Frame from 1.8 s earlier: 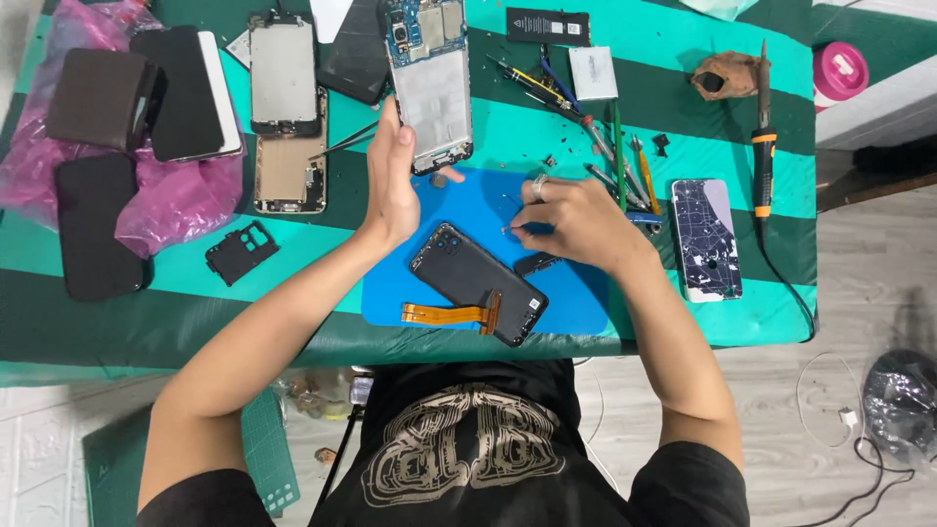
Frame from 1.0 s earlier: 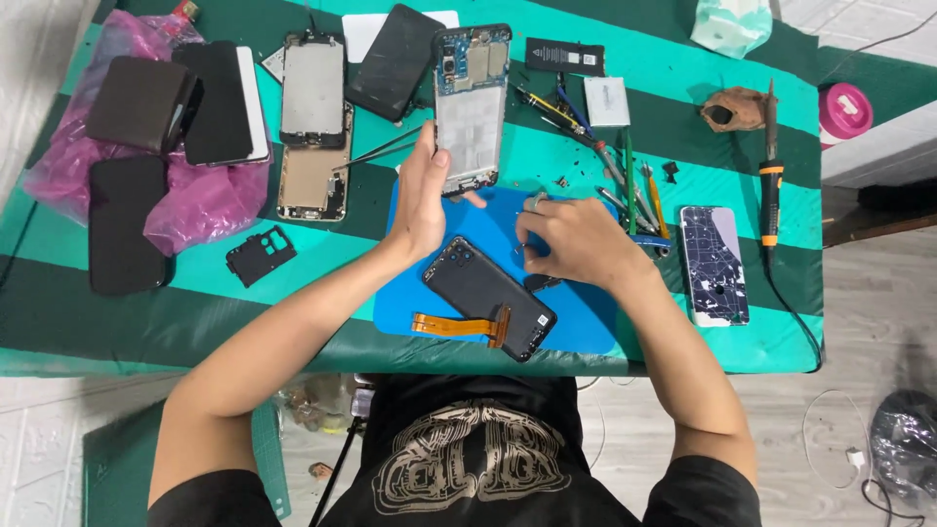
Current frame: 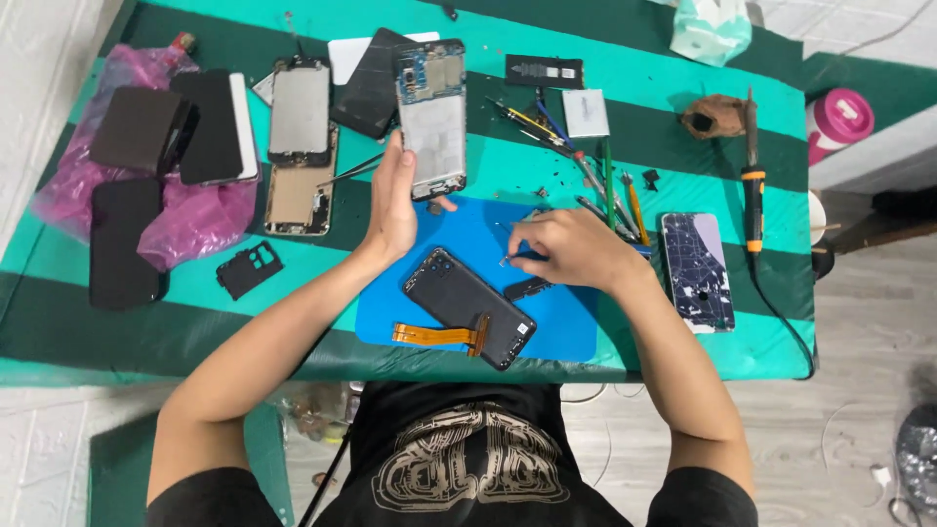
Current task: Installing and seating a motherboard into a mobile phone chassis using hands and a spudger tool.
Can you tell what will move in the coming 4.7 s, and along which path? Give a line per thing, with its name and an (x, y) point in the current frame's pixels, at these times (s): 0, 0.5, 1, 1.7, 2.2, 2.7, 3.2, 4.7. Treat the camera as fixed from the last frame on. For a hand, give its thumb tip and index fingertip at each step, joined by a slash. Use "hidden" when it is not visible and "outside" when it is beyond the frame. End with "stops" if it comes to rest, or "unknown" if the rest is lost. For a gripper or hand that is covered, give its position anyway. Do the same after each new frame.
open phone chassis with blue motherboard: (432, 117) (432, 118) (459, 138) (448, 123) (439, 127) (440, 132) (449, 132) (476, 160)
left hand: (412, 152)/(401, 127) (406, 153)/(412, 116) (433, 176)/(448, 143) (425, 163)/(430, 126) (415, 165)/(425, 128) (417, 170)/(431, 135) (427, 173)/(435, 133) (463, 204)/(474, 171)
right hand: (520, 265)/(519, 258) (514, 260)/(511, 254) (514, 266)/(518, 259) (567, 200)/(574, 199) (533, 239)/(531, 228) (519, 228)/(528, 228) (567, 214)/(558, 201) (516, 224)/(516, 222)

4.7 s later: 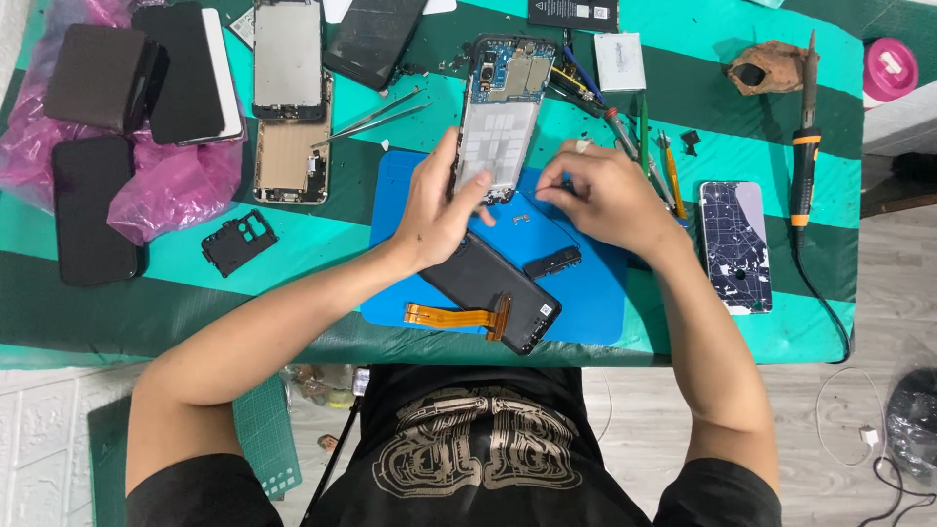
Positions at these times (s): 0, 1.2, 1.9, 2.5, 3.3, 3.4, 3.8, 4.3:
open phone chassis with blue motherboard: (502, 117) (534, 142) (495, 111) (489, 110) (489, 109) (489, 110) (496, 113) (497, 114)
small silver metal plate: hidden (572, 140) (567, 152) (553, 162) (535, 182) stops
left hand: (487, 172)/(498, 130) (520, 220)/(532, 166) (468, 163)/(485, 115) (467, 166)/(483, 114) (461, 162)/(481, 120) (460, 161)/(482, 120) (467, 166)/(483, 112) (468, 171)/(492, 124)
right hand: (541, 193)/(542, 191) (587, 149)/(600, 132) (581, 145)/(573, 139) (564, 173)/(573, 139) (544, 179)/(540, 170) (548, 178)/(540, 171) (560, 149)/(549, 141) (549, 185)/(546, 184)

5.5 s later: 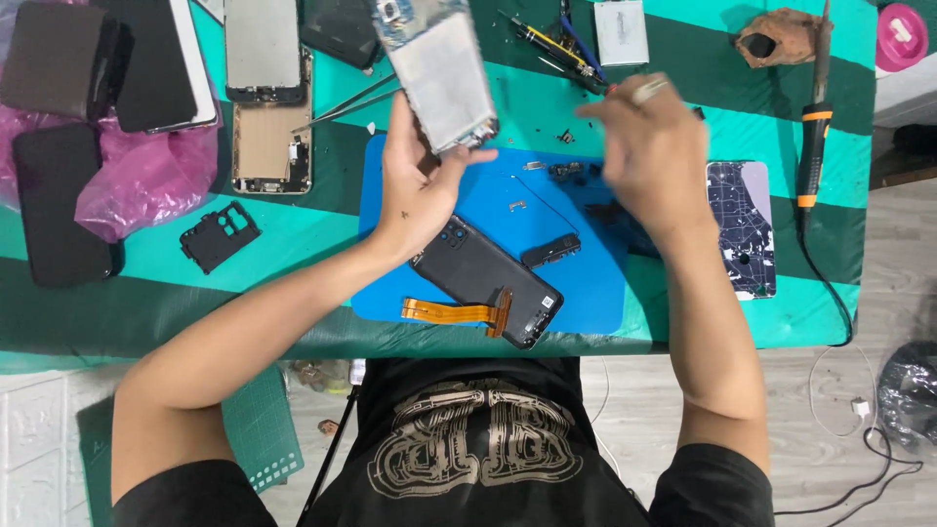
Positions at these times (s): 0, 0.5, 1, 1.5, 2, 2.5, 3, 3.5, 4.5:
open phone chassis with blue motherboard: (436, 66) (414, 54) (455, 70) (454, 67) (480, 63) (502, 72) (509, 78) (504, 77) (495, 75)
small blue circuit board: (568, 170) (568, 170) (568, 170) (568, 170) (566, 171) (525, 171) (516, 178) stops
left hand: (466, 139)/(431, 73) (454, 118)/(401, 54) (485, 152)/(460, 87) (483, 152)/(458, 84) (490, 163)/(471, 83) (511, 192)/(469, 79) (511, 197)/(473, 81) (509, 195)/(471, 80) (512, 202)/(470, 77)
right hand: (614, 117)/(581, 109) (566, 181)/(564, 163) (559, 215)/(557, 196) (575, 186)/(572, 176) (561, 185)/(560, 167) (534, 174)/(534, 161) (525, 183)/(526, 171) (545, 167)/(529, 163) (538, 177)/(532, 179)

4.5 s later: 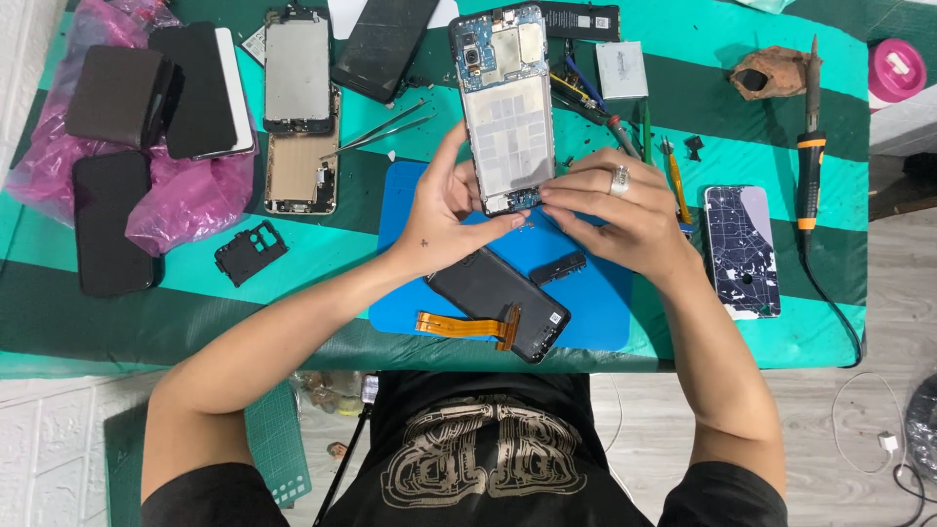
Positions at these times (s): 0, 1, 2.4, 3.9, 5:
open phone chassis with blue motherboard: (505, 108) (507, 108) (495, 100) (482, 103) (492, 102)
left hand: (521, 222)/(482, 110) (521, 218)/(484, 113) (516, 212)/(471, 108) (509, 200)/(467, 114) (515, 199)/(459, 101)
right hand: (544, 197)/(538, 199) (555, 198)/(560, 196) (530, 208)/(554, 177) (532, 194)/(542, 163) (540, 187)/(551, 168)

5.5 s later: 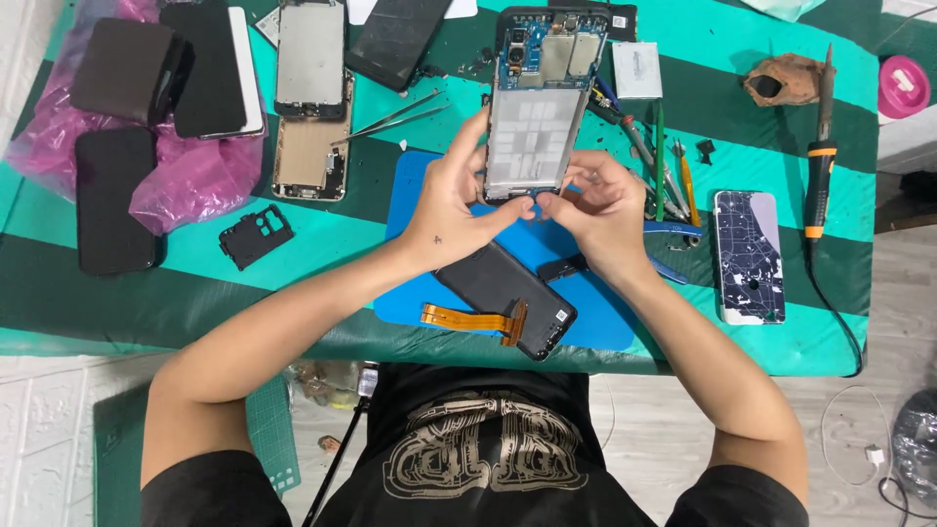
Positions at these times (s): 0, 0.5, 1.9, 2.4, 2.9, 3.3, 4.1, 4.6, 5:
open phone chassis with blue motherboard: (539, 102) (534, 100) (522, 97) (549, 110) (526, 92) (491, 86) (495, 97) stops
small blue circuit board: (533, 196) (532, 191) (531, 185) (532, 202) (559, 190) (601, 139) (548, 203) (540, 198) (539, 199)
left hand: (533, 201)/(501, 102) (522, 189)/(489, 93) (526, 193)/(487, 91) (534, 213)/(510, 109) (525, 195)/(492, 84) (496, 168)/(463, 71) (540, 202)/(546, 201) (530, 197)/(532, 192) (529, 195)/(533, 187)
right hand: (539, 196)/(556, 160) (543, 190)/(558, 154) (542, 191)/(548, 176) (534, 211)/(543, 199) (555, 197)/(566, 191) (595, 143)/(602, 125) (557, 201)/(554, 162) (618, 189)/(602, 187) (614, 191)/(607, 180)

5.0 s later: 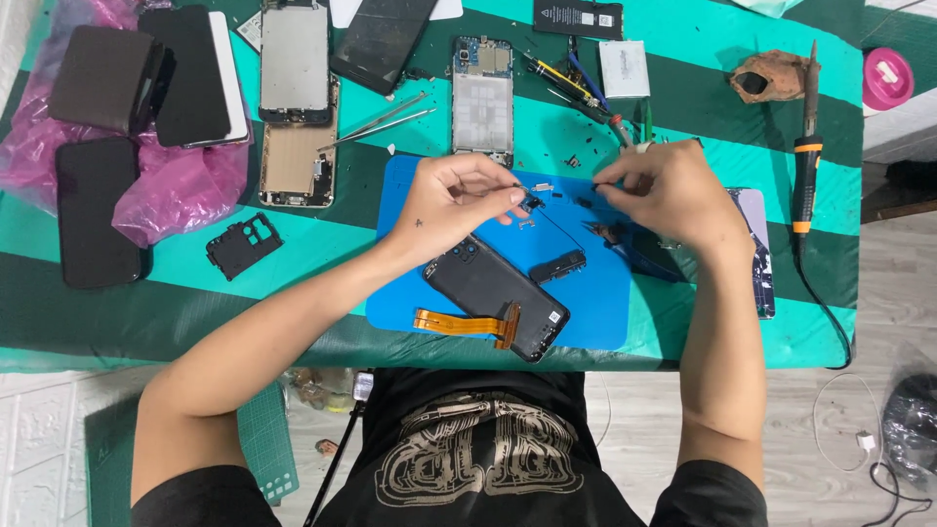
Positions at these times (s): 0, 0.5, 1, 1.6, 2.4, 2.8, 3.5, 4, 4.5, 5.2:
small blue circuit board: (529, 202) (532, 209) (533, 211) (530, 200) (540, 204) (540, 201) (529, 226) (534, 237) (532, 230) (528, 218)
tiny black rubber piece: (597, 186) (580, 187) (566, 197) (576, 184) (563, 211) (555, 203) (551, 204) (552, 214) (551, 206) (547, 205)
left hand: (519, 198)/(522, 190) (526, 216)/(530, 195) (529, 217)/(536, 188) (526, 215)/(538, 167) (527, 225)/(536, 184) (529, 218)/(537, 186) (517, 213)/(529, 231) (525, 224)/(534, 241) (520, 218)/(530, 237) (515, 216)/(523, 225)
right hand: (604, 191)/(597, 180) (582, 191)/(579, 173) (571, 202)/(566, 189) (577, 188)/(579, 177) (559, 215)/(573, 208) (557, 203)/(569, 195) (565, 197)/(574, 189) (553, 212)/(561, 214) (556, 201)/(560, 196) (553, 208)/(554, 198)

